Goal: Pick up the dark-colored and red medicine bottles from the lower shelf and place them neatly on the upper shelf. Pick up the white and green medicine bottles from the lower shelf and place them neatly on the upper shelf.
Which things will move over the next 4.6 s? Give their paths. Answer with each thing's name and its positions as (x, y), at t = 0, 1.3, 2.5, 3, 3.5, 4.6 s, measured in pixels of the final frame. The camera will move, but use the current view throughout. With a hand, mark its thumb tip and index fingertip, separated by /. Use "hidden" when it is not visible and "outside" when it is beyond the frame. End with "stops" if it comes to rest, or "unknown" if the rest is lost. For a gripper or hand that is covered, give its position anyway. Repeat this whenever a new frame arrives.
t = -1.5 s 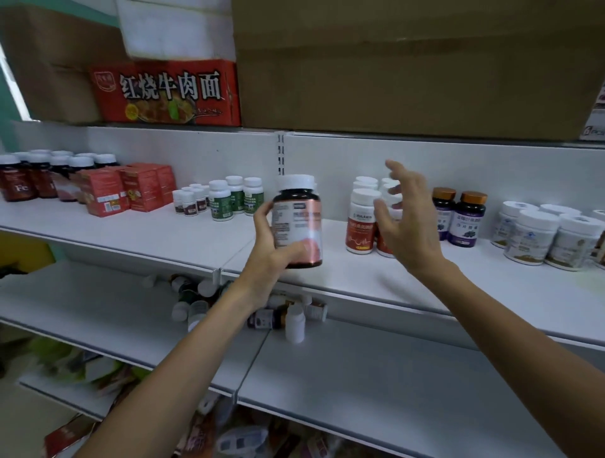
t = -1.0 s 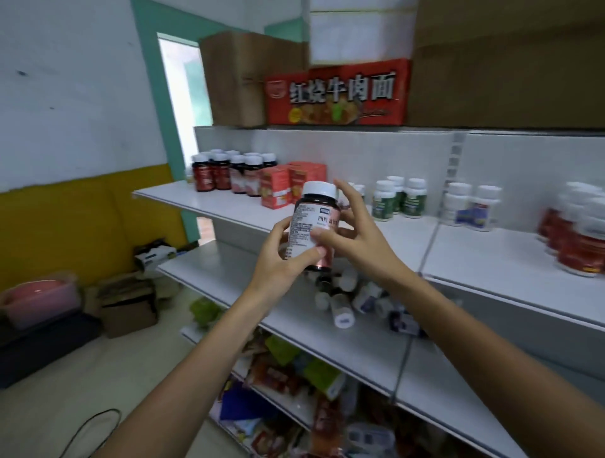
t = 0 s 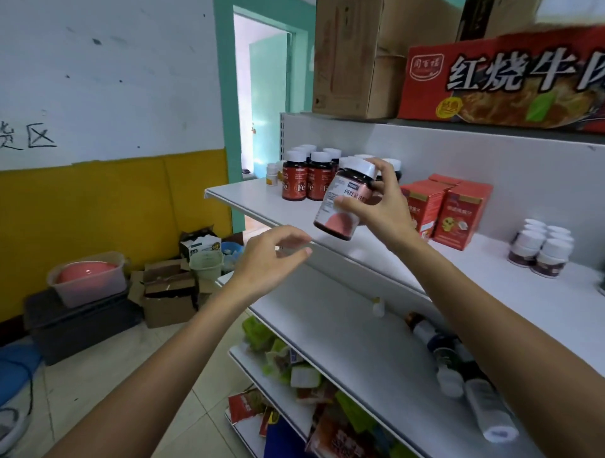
small white bottle with yellow label: (378, 306) (378, 306) (378, 306) (378, 306) (382, 315) (510, 328)
white bottle with green label: (447, 367) (447, 367) (447, 367) (447, 367) (437, 363) outside
left hand: (309, 248)/(313, 241) (309, 229)/(318, 227) (422, 424)/(432, 422) (370, 333)/(380, 323) (381, 320)/(379, 309) (530, 371)/(542, 311)
right hand: (338, 200)/(360, 163) (328, 204)/(354, 162) outside/(505, 452) (431, 379)/(459, 364) (430, 373)/(455, 362) (586, 389)/outside

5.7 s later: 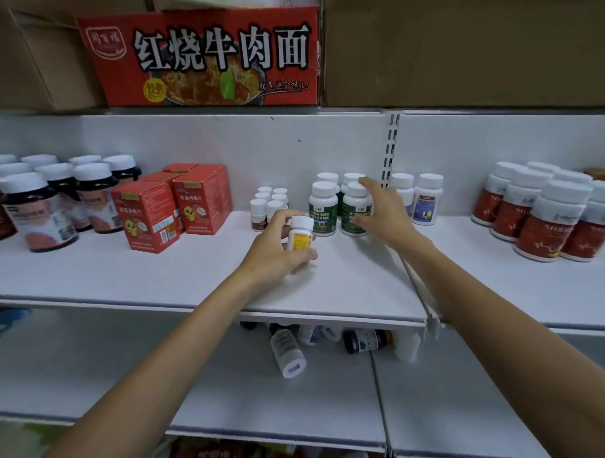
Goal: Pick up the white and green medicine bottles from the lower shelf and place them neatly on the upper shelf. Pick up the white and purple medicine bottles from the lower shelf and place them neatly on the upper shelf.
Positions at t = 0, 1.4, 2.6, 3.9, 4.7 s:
small white bottle with yellow label: (301, 235) outside outside hidden hidden
left hand: (318, 251)/(309, 219) outside outside (57, 434)/(83, 418) (272, 380)/(267, 353)
right hand: (353, 216)/(361, 178) outside outside (139, 451)/(174, 420) (339, 406)/(361, 391)

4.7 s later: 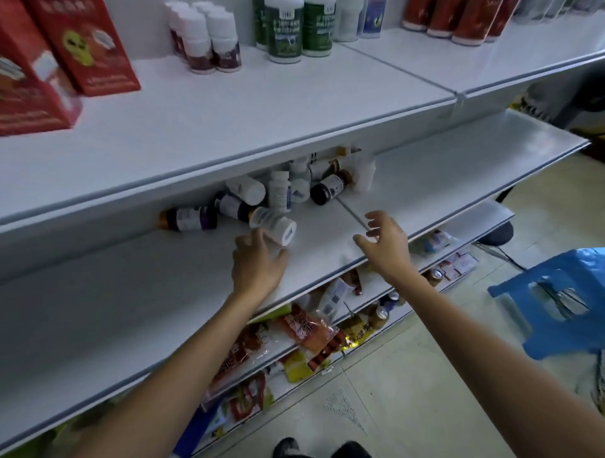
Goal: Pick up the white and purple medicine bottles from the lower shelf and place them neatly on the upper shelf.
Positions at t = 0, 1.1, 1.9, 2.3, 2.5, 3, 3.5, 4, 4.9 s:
white jar with gold-trimmed label: (272, 225) (292, 229) (260, 302) (201, 426) (138, 439) (368, 231) outside outside outside
purple bottle with orange cap: (330, 187) (328, 200) (325, 245) (322, 246) (313, 222) (428, 153) outside outside outside
left hand: (285, 247)/(262, 231) (291, 219)/(278, 215) (277, 291)/(197, 273) (217, 393)/(138, 387) unknown
right hand: (355, 233)/(365, 215) (324, 206)/(316, 177) (325, 275)/(304, 201) (310, 293)/(276, 116) (289, 270)/(279, 78) (418, 184)/(431, 48) outside outside (508, 4)/outside

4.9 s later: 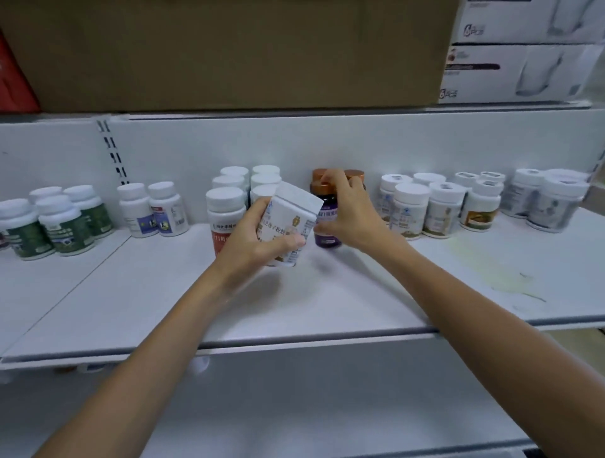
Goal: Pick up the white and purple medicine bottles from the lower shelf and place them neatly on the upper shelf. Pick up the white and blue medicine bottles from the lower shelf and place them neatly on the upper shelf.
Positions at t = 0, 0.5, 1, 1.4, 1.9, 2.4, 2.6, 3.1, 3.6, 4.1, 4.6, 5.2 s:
white jar with gold-trimmed label: (286, 223) (360, 221) (472, 246) (439, 233) (430, 230) (430, 230) (430, 230) hidden hidden hidden hidden hidden
white bottle with blue label: (192, 350) (192, 350) (192, 350) (192, 350) (192, 350) (192, 350) (192, 350) (192, 350) (193, 348) (142, 381) outside hidden
small white bottle with yellow label: (203, 313) (203, 313) (203, 313) (203, 313) (203, 313) (203, 313) (203, 313) (203, 313) (203, 313) (185, 332) outside hidden
left hand: (303, 242)/(299, 205) (387, 228)/(354, 208) (454, 282)/(431, 267) (447, 276)/(434, 271) (416, 319)/(420, 308) outside outside (185, 413)/(168, 381) (204, 357)/(183, 336) (141, 383)/(130, 356) outside unknown
right hand: (313, 226)/(321, 179) (388, 176)/(373, 187) (468, 246)/(468, 203) (433, 247)/(437, 197) (455, 245)/(481, 191) (287, 443)/(282, 381) outside/(231, 428) (221, 380)/(221, 359) (198, 321)/(217, 305) (182, 334)/(181, 313) outside unknown

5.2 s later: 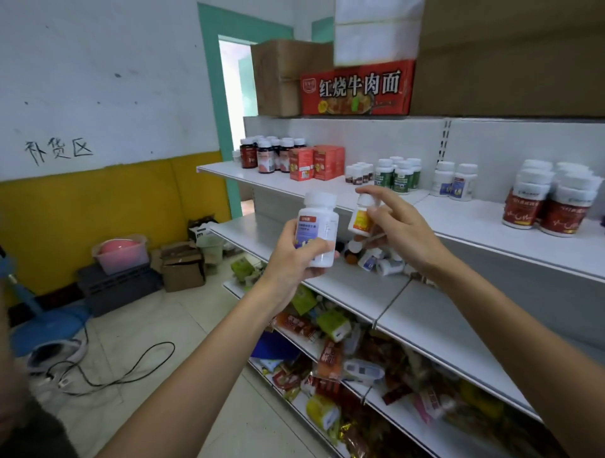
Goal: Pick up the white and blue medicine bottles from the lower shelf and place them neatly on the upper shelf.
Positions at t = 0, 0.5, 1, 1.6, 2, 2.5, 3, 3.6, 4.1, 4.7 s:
white bottle with blue label: (317, 229) (225, 248) (173, 196) (165, 166) (198, 159) (219, 154) (218, 153) (235, 159) (264, 186) (372, 193)
small white bottle with yellow label: (364, 214) (260, 225) (193, 182) (180, 164) (215, 157) (228, 158) (229, 156) (229, 156) hidden hidden
left hand: (337, 242)/(326, 221) (243, 251)/(221, 228) (185, 204)/(170, 184) (171, 172)/(161, 157) (200, 165)/(195, 152) (214, 158)/(216, 151) (212, 156)/(214, 150) (227, 167)/(232, 158) (253, 194)/(258, 188) (342, 187)/(347, 181)
right hand: (369, 203)/(353, 188) (255, 232)/(253, 205) (189, 187)/(189, 175) (177, 168)/(180, 157) (213, 162)/(213, 152) (225, 161)/(229, 151) (221, 148)/(225, 142) (223, 153)/(228, 143) (258, 176)/(262, 164) (364, 182)/(373, 169)

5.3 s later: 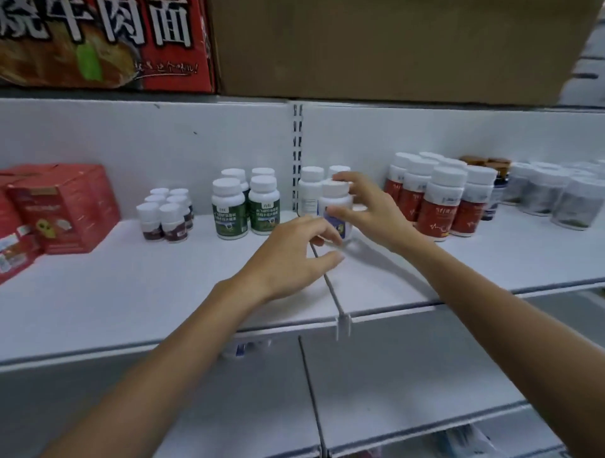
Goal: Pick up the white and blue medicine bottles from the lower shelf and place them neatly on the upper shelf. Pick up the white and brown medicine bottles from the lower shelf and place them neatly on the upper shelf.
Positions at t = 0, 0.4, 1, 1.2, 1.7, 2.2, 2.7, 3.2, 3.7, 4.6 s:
white bottle with blue label: (335, 212) (320, 202) stops
white jar with gray label: hidden hidden (268, 330) (268, 330) (268, 330) (268, 330) (275, 323) (297, 354) outside outside
white bottle with brown and orange label: hidden hidden (341, 315) (341, 315) (341, 315) (341, 315) (334, 313) (348, 349) (390, 447) outside
left hand: (344, 254)/(346, 245) (364, 271)/(355, 269) (320, 276)/(320, 256) (278, 311)/(278, 288) outside/(263, 450) (285, 409)/(280, 385) (286, 335)/(262, 314) (280, 348)/(287, 359) outside outside
right hand: (330, 207)/(333, 179) (321, 206)/(325, 172) (337, 212)/(352, 173) (334, 244)/(349, 203) (308, 450)/(307, 409) (338, 366)/(342, 339) (332, 323)/(333, 292) (337, 356)/(347, 342) (370, 447)/(363, 417) outside

